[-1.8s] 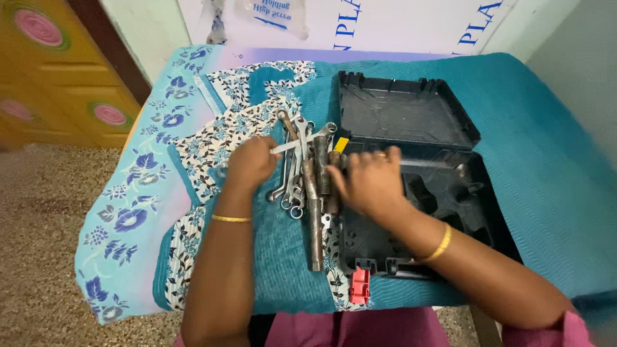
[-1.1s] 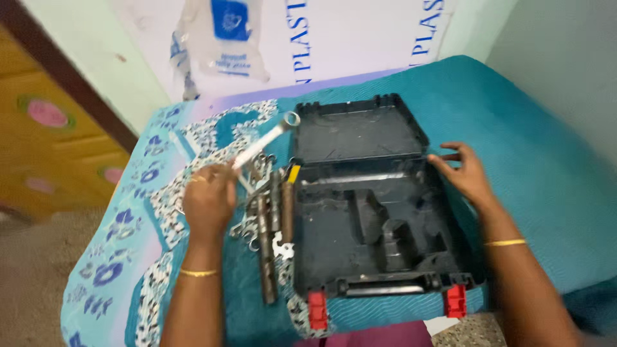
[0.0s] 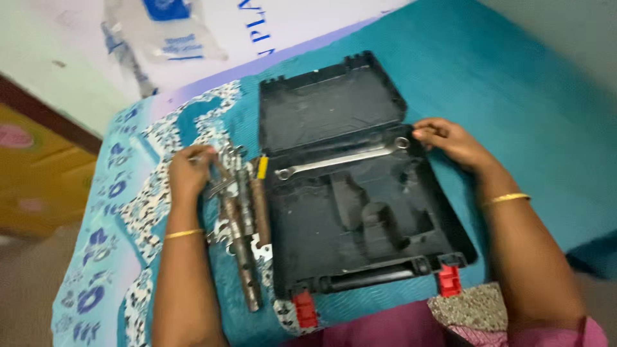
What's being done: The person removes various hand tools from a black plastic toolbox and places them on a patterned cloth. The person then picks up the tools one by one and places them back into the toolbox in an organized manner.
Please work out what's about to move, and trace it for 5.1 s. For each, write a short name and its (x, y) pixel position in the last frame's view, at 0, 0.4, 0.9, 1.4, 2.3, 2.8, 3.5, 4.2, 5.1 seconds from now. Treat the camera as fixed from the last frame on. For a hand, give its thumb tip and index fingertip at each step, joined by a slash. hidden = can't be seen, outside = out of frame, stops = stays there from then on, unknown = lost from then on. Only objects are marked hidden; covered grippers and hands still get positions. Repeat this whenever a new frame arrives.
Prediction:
tarnished offset ring spanner: (223, 173) (223, 173) (202, 158) (194, 131) (357, 169) stops
silver open-ended wrench: hidden hidden (209, 194) (209, 194) (209, 194) (209, 194) (223, 154) (316, 196) (341, 223)
left hand: (211, 152)/(210, 149) (214, 152)/(192, 143) (179, 134)/(153, 124) (179, 122)/(132, 98) (378, 131)/(414, 119) (200, 155)/(189, 155) (210, 136)/(191, 122) (312, 184)/(299, 155) (224, 164)/(215, 162)
right hand: (416, 134)/(414, 128) (424, 128)/(425, 127) (423, 130)/(422, 133) (422, 130)/(420, 132) (424, 135)/(417, 136) (429, 131)/(426, 129) stops

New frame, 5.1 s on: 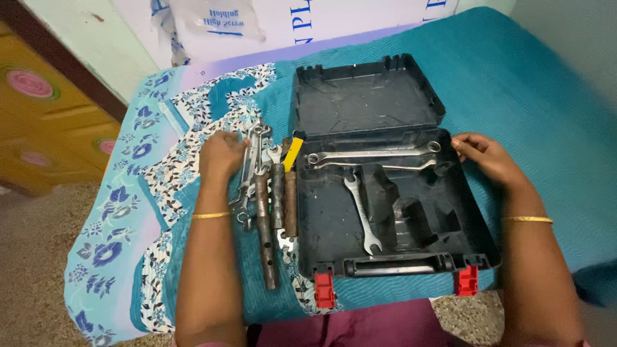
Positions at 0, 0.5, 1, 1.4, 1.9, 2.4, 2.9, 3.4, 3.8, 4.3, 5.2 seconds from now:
slim silver ring spanner: (247, 166) (233, 136) (385, 140) (374, 158) (374, 158) (374, 158) (374, 158) hidden hidden hidden hidden
shiny silver ring spanner: (258, 169) (258, 169) (258, 169) (258, 169) (261, 163) (217, 96) (378, 108) (370, 157) (377, 158) stops
worn steel open-ended wrench: hidden hidden hidden hidden hidden hidden hidden hidden hidden (265, 172) (272, 159)
left hand: (252, 142)/(242, 139) (237, 134)/(232, 133) (376, 147)/(375, 146) (370, 137)/(376, 134) (269, 144)/(257, 146) (231, 95)/(203, 69) (370, 113)/(402, 89) (419, 149)/(439, 144) (265, 122)/(264, 118) (266, 154)/(255, 150) (270, 137)/(256, 109)

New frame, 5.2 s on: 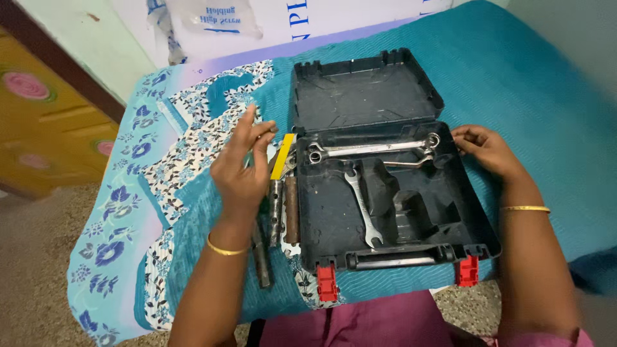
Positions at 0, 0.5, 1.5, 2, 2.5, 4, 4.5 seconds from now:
worn steel open-ended wrench: (265, 154) (349, 209) (343, 213) stops
green-handled screwdriver: (258, 182) (258, 182) (296, 144) (338, 202) (340, 204) (333, 210) (333, 210)
left hand: (264, 133)/(248, 106) (329, 177)/(334, 163) (290, 145)/(292, 134) (335, 188)/(334, 174) (340, 198)/(327, 180) (299, 185)/(314, 178) (255, 164)/(241, 153)

